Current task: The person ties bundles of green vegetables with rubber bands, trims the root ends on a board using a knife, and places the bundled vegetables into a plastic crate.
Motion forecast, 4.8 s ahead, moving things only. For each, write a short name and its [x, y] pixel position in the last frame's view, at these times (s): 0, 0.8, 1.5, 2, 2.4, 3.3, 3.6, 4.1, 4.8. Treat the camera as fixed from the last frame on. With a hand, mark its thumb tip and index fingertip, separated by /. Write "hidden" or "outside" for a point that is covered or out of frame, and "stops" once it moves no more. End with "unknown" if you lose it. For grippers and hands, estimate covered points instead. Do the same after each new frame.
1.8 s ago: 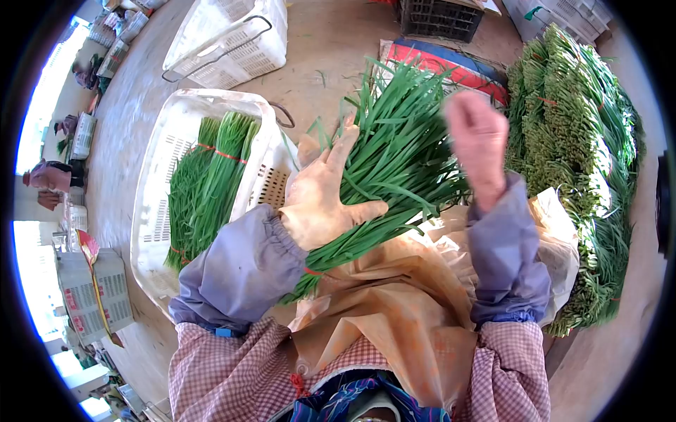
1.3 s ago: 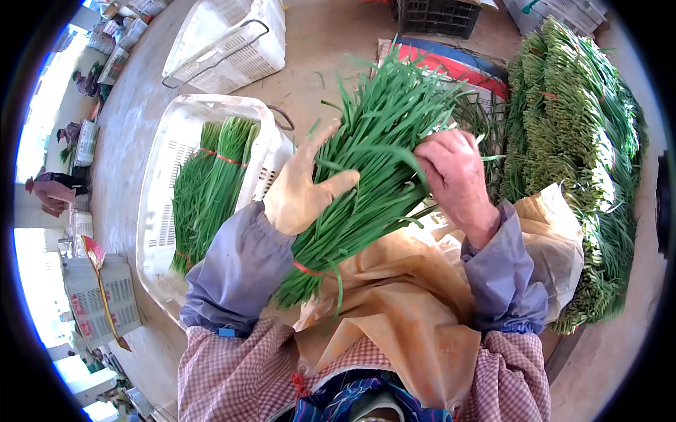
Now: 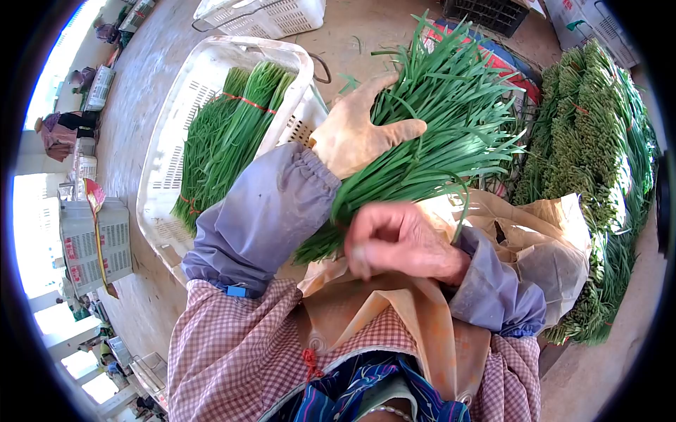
bundle of green chives with red rubber band: [407, 164] [404, 139] [388, 144] [395, 134] [401, 138] [365, 164] [444, 121] [467, 101] [455, 98]
left hand: [423, 130]/[394, 83] [370, 82]/[323, 23] [370, 112]/[353, 75] [370, 113]/[362, 77] [373, 112]/[365, 83] [322, 157]/[336, 130] [435, 184]/[438, 96] [483, 123]/[458, 66] [467, 116]/[434, 56]
right hand: [357, 263]/[361, 265] [447, 139]/[447, 141] [396, 187]/[410, 159] [417, 157]/[419, 120] [517, 120]/[525, 99] [405, 202]/[413, 151] [414, 190]/[415, 160] [523, 125]/[530, 117] [474, 162]/[476, 157]

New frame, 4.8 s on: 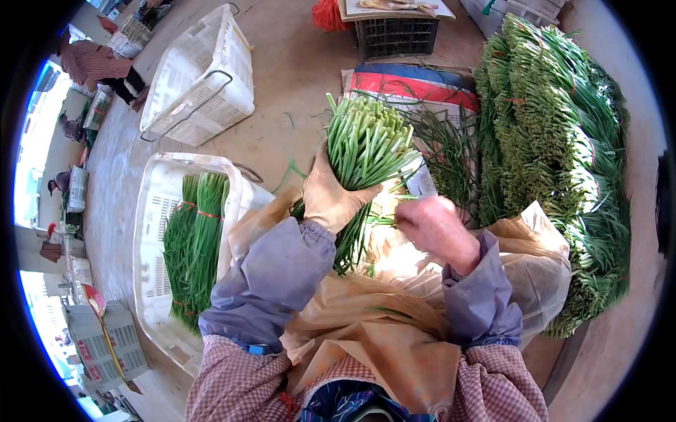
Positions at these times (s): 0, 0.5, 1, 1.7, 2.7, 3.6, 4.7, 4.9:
bundle of green chives with red rubber band: [361, 174] [373, 175] [366, 188] [357, 191] [328, 197] [323, 194] [377, 152] [384, 175]
steel cleaver knife: [420, 183] [420, 183] [418, 180] [454, 163] [392, 173] [381, 169] [441, 186] [441, 186]
left hand: [378, 187]/[331, 138] [378, 192]/[363, 150] [366, 203]/[365, 178] [372, 201]/[364, 164] [379, 196]/[363, 171] [376, 195]/[371, 193] [396, 167]/[373, 123] [395, 228]/[384, 151]
right hand: [397, 228]/[400, 222] [422, 195]/[421, 195] [436, 206]/[440, 191] [450, 187]/[453, 187] [409, 203]/[413, 204] [391, 195]/[395, 199] [383, 196]/[405, 134] [368, 229]/[392, 170]

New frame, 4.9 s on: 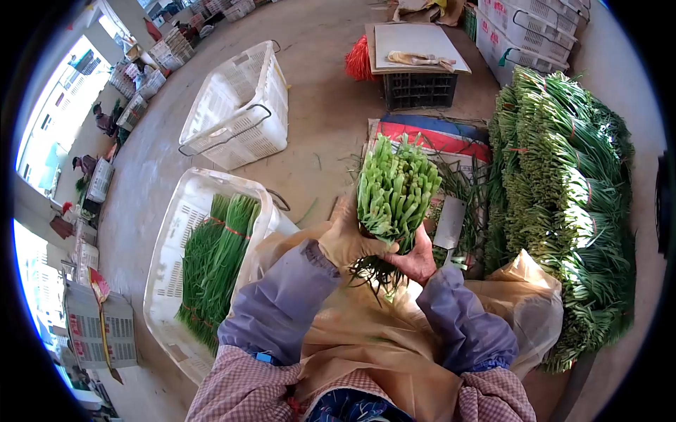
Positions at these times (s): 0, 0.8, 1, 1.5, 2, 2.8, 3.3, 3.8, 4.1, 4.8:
bundle of green chives with red rubber band: [393, 209] [345, 270] [335, 284] [324, 243] [310, 251] [342, 251] [352, 251] [362, 254] [347, 258] [315, 224]
left hand: [397, 250]/[393, 189] [336, 313]/[360, 253] [310, 324]/[358, 256] [306, 259]/[320, 218] [328, 259]/[332, 218] [354, 269]/[352, 216] [358, 272]/[356, 214] [366, 280]/[366, 222] [359, 289]/[371, 227] [250, 242]/[251, 192]
right hand: [376, 254]/[400, 207] [421, 239]/[417, 219] [414, 207]/[405, 204] [357, 304]/[369, 244] [323, 237]/[308, 224] [366, 238]/[363, 220] [456, 162]/[453, 163] [448, 140]/[438, 157] [395, 207]/[387, 198] [371, 237]/[381, 195]

